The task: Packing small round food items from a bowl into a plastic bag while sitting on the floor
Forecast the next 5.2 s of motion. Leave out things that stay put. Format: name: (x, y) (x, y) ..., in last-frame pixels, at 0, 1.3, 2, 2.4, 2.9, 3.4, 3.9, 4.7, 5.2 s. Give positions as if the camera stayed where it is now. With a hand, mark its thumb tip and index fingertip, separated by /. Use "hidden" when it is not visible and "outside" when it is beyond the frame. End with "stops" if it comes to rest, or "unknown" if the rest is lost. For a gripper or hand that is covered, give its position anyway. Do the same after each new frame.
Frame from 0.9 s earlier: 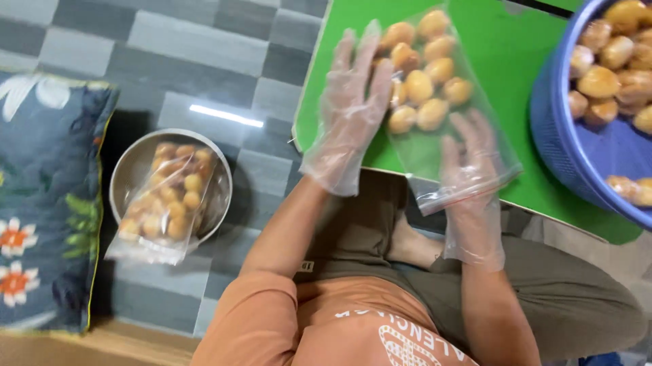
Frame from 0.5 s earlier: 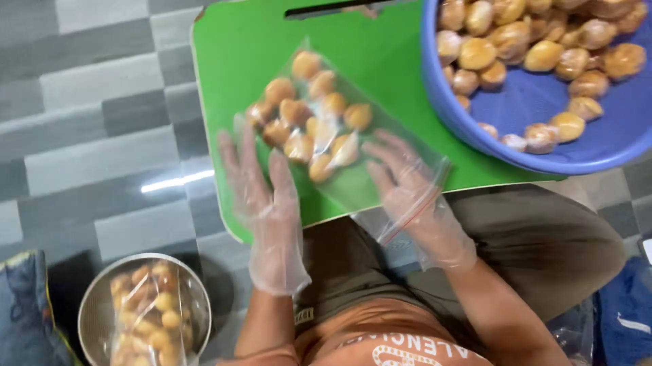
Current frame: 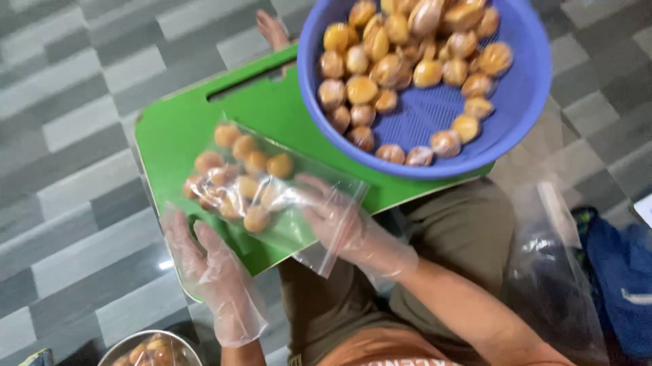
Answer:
clear zip bag of round food pieces: (273, 193) (284, 209) (276, 204) (278, 219) (281, 220) (279, 221) (278, 205) (274, 211) (271, 213)
left hand: (206, 226)/(186, 211) (205, 238)/(181, 219) (205, 246)/(181, 227) (205, 241)/(184, 225) (209, 230)/(186, 221) (207, 233)/(187, 223) (205, 248)/(179, 230) (201, 248)/(179, 228) (197, 256)/(172, 236)
right hand: (307, 211)/(293, 183) (316, 219)/(311, 215) (304, 212)/(299, 208) (302, 232)/(298, 223) (289, 234)/(300, 230) (294, 241)/(298, 234) (303, 215)/(299, 211) (304, 217)/(298, 217) (303, 226)/(296, 226)

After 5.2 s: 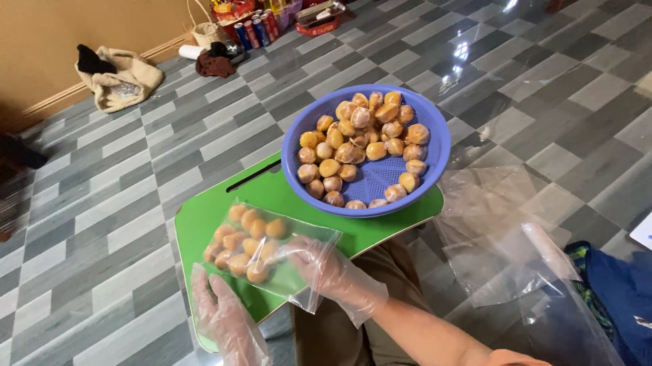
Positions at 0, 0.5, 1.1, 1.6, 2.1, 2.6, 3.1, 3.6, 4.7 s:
left hand: (216, 281)/(202, 270) (219, 283)/(205, 269) (218, 282)/(206, 270) (219, 273)/(206, 266) (223, 268)/(213, 261) (226, 265)/(214, 258) (225, 262)/(211, 255) (226, 272)/(213, 263) (224, 275)/(212, 265)
right hand: (290, 257)/(283, 254) (292, 258)/(286, 252) (290, 258)/(283, 255) (289, 252)/(289, 248) (292, 250)/(292, 245) (282, 258)/(282, 253) (386, 262)/(382, 252) (362, 220)/(362, 202) (440, 139)/(444, 141)

